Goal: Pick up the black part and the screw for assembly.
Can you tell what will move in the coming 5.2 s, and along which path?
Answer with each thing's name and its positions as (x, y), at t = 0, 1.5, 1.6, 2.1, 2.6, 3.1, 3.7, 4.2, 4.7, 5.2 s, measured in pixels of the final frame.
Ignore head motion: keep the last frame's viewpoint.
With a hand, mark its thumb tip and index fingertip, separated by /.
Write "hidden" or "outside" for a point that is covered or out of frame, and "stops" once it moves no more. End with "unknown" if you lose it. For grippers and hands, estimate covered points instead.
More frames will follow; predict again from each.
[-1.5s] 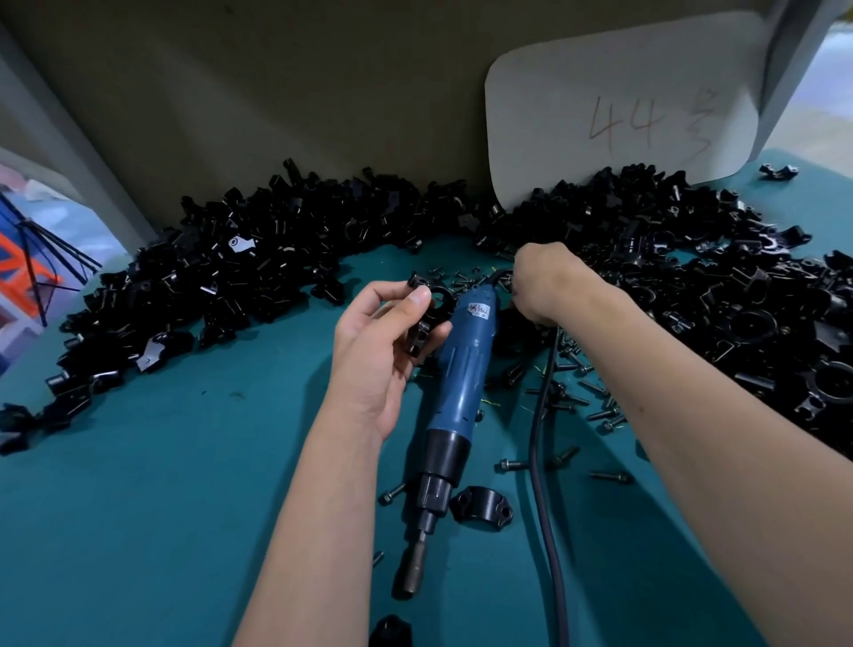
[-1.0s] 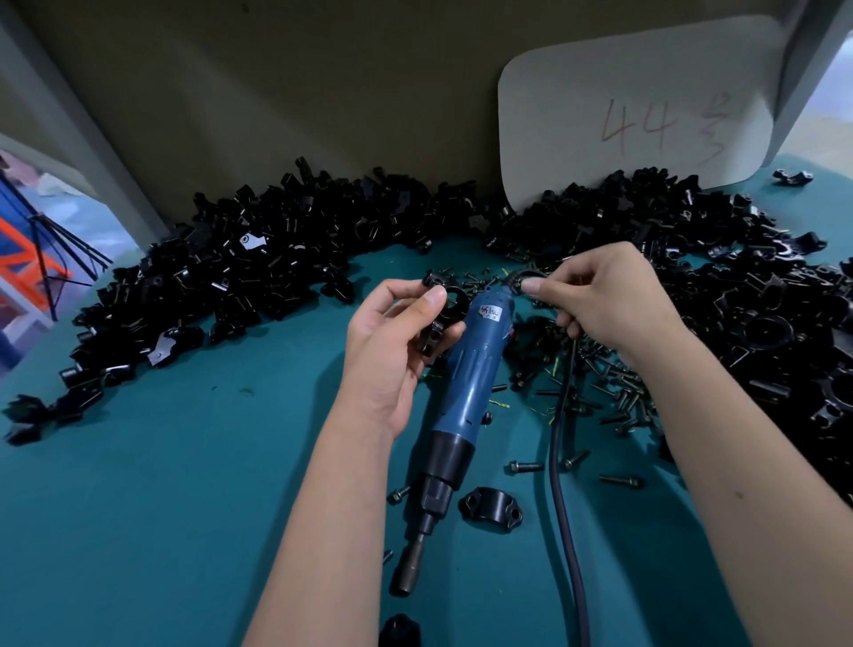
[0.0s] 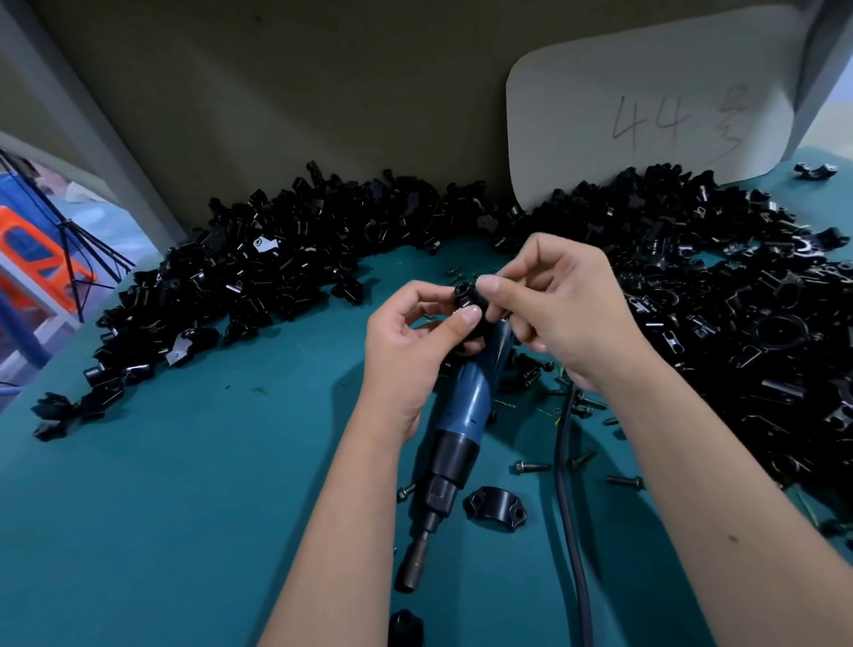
black ring clamp: (468, 313) (451, 308) (452, 308) (448, 305) (450, 306) (463, 309) (451, 315) (439, 320) (443, 324) (439, 328)
metal screw: (473, 285) (451, 279) (452, 279) (448, 284) (440, 284) (451, 283) (444, 282) (426, 284) hidden hidden
metal screw: hidden hidden hidden hidden (496, 298) (486, 287) (467, 291) (459, 285) (450, 279) hidden
left hand: (474, 314)/(463, 303) (460, 311)/(449, 291) (460, 310)/(449, 290) (472, 317)/(447, 298) (468, 314)/(452, 301) (473, 316)/(466, 304) (461, 313)/(464, 299) (443, 295)/(448, 294) (443, 285)/(458, 290) (445, 295)/(461, 295)
right hand: (483, 280)/(512, 290) (466, 290)/(449, 263) (468, 289)/(452, 263) (476, 287)/(447, 270) (497, 264)/(496, 272) (493, 261)/(478, 281) (477, 288)/(463, 293) (459, 288)/(467, 299) (469, 281)/(458, 284) (459, 291)/(452, 302)

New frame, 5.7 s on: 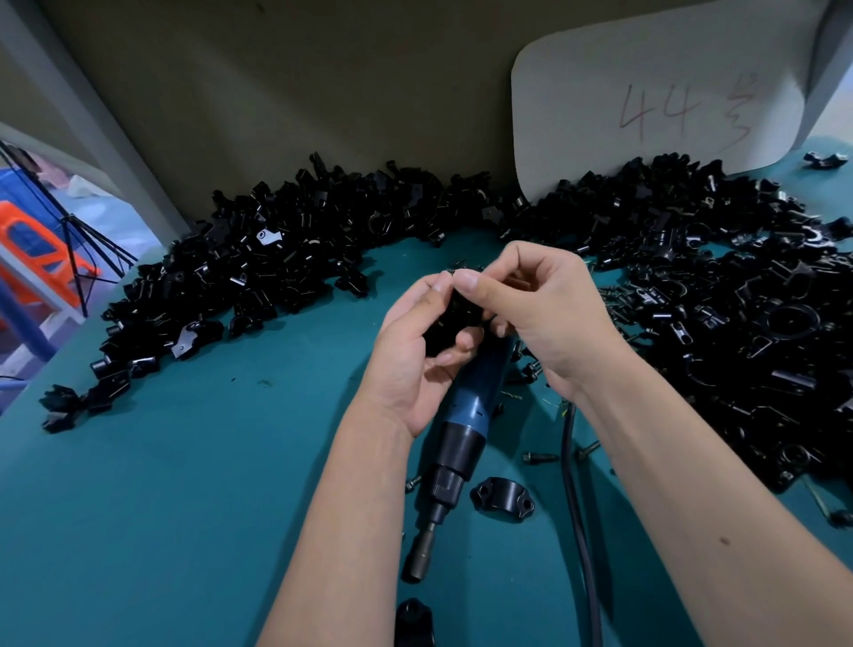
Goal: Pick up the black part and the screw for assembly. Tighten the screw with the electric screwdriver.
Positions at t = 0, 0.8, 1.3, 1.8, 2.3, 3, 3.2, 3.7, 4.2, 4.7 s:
black ring clamp: (452, 317) (455, 315) (449, 318) (443, 313) (442, 320) (444, 301) (444, 299) (469, 311) (440, 304) (411, 319)
blue electric screwdriver: (471, 403) (471, 403) (471, 403) (471, 403) (471, 403) (471, 403) (471, 403) (471, 403) (471, 403) (486, 350)
left hand: (451, 281)/(469, 282) (457, 281)/(474, 286) (452, 279)/(471, 283) (444, 277)/(457, 276) (444, 289)/(454, 296) (426, 285)/(450, 274) (425, 282)/(449, 271) (455, 290)/(467, 273) (422, 289)/(439, 278) (410, 277)/(407, 298)
right hand: (461, 279)/(479, 292) (470, 262)/(478, 292) (468, 279)/(458, 283) (465, 275)/(455, 277) (444, 277)/(495, 301) (472, 266)/(476, 286) (474, 264)/(481, 280) (474, 271)/(478, 283) (490, 252)/(517, 262) (490, 269)/(509, 281)

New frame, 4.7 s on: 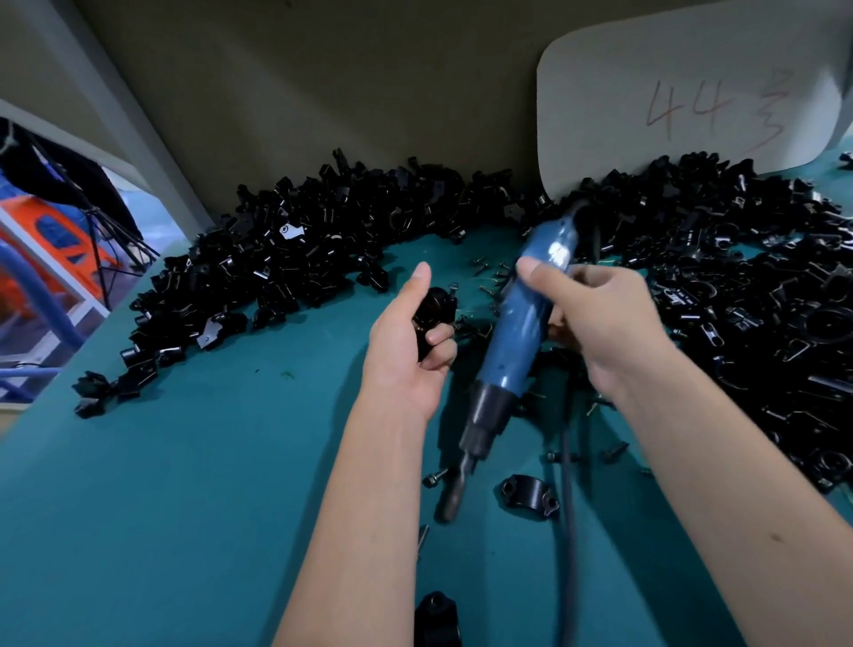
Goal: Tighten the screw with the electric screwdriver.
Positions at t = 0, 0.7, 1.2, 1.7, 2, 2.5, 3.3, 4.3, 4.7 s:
black ring clamp: (435, 315) (433, 315) (440, 319) (452, 329) (456, 334) hidden hidden hidden hidden
blue electric screwdriver: (513, 347) (609, 283) (613, 269) (661, 269) (685, 261) hidden hidden hidden hidden
metal screw: hidden (430, 286) (443, 291) (458, 299) (451, 297) hidden hidden hidden hidden
left hand: (434, 273)/(431, 294) (436, 288)/(449, 318) (450, 291)/(450, 321) (464, 302)/(456, 328) (471, 308)/(460, 332) unknown
right hand: (516, 266)/(534, 279) (692, 201)/(634, 210) (599, 206)/(648, 197) (721, 162)/(678, 201) (696, 155)/(705, 186) unknown

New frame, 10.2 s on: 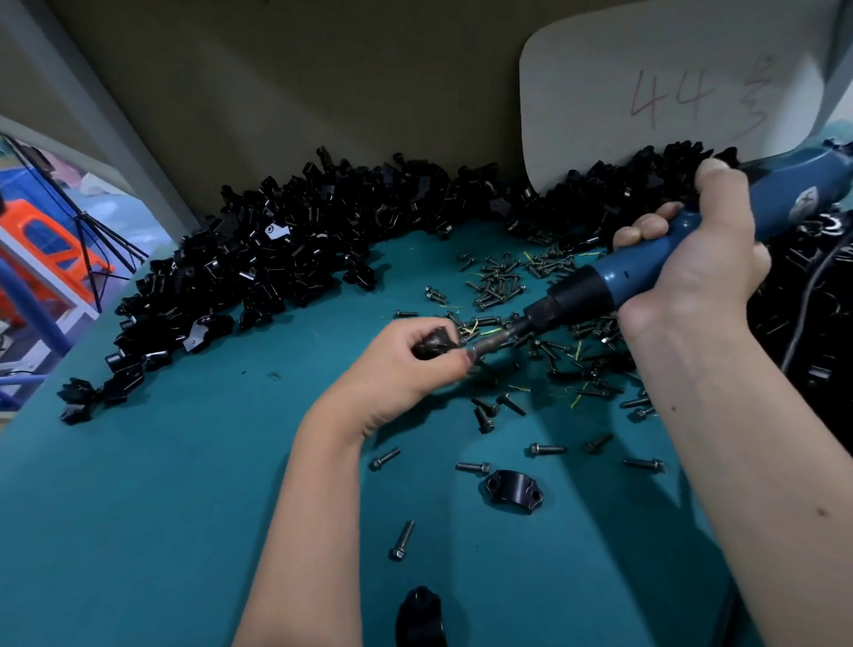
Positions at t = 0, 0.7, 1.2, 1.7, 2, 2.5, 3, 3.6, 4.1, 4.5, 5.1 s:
black ring clamp: hidden (443, 370) (453, 372) (414, 392) (389, 341) (388, 339) (403, 377) (429, 375) (434, 373) (402, 356) (398, 342)
blue electric screwdriver: hidden (635, 260) (640, 255) (616, 275) (574, 272) (557, 267) (617, 272) (613, 276) (620, 269) (643, 251) (604, 252)
metal screw: hidden (467, 368) (475, 368) (439, 397) (410, 316) (410, 314) (427, 377) (452, 378) (459, 371) (428, 351) (423, 327)

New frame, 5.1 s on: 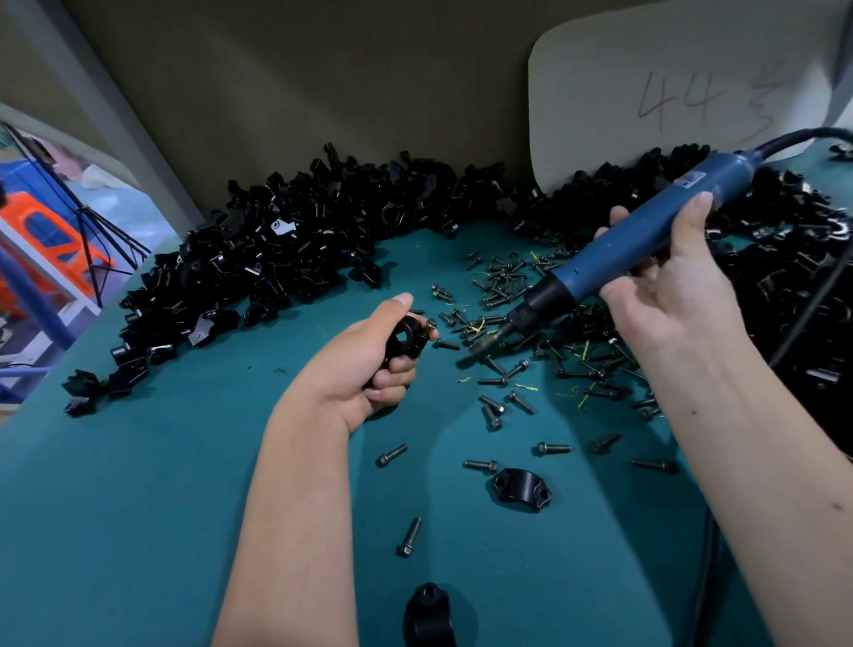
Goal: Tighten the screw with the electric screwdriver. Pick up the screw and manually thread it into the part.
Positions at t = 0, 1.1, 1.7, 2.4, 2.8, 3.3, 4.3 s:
black ring clamp: (405, 339) (430, 336) (441, 329) (438, 329) (440, 331) (433, 326) (445, 318)
blue electric screwdriver: (613, 252) (517, 329) (500, 340) stops
metal screw: (431, 324) (457, 320) (476, 309) (480, 285) (476, 300) (464, 290) hidden
left hand: (411, 297)/(432, 336) (437, 288)/(460, 334) (470, 333)/(462, 328) (462, 332)/(459, 326) (462, 333)/(463, 323) (462, 331)/(473, 318) (465, 317)/(480, 315)
right hand: (682, 194)/(643, 209) (512, 274)/(530, 288) (471, 290)/(477, 302) (486, 269)/(486, 281) (473, 284)/(478, 298) (472, 281)/(449, 285) (459, 270)/(493, 298)

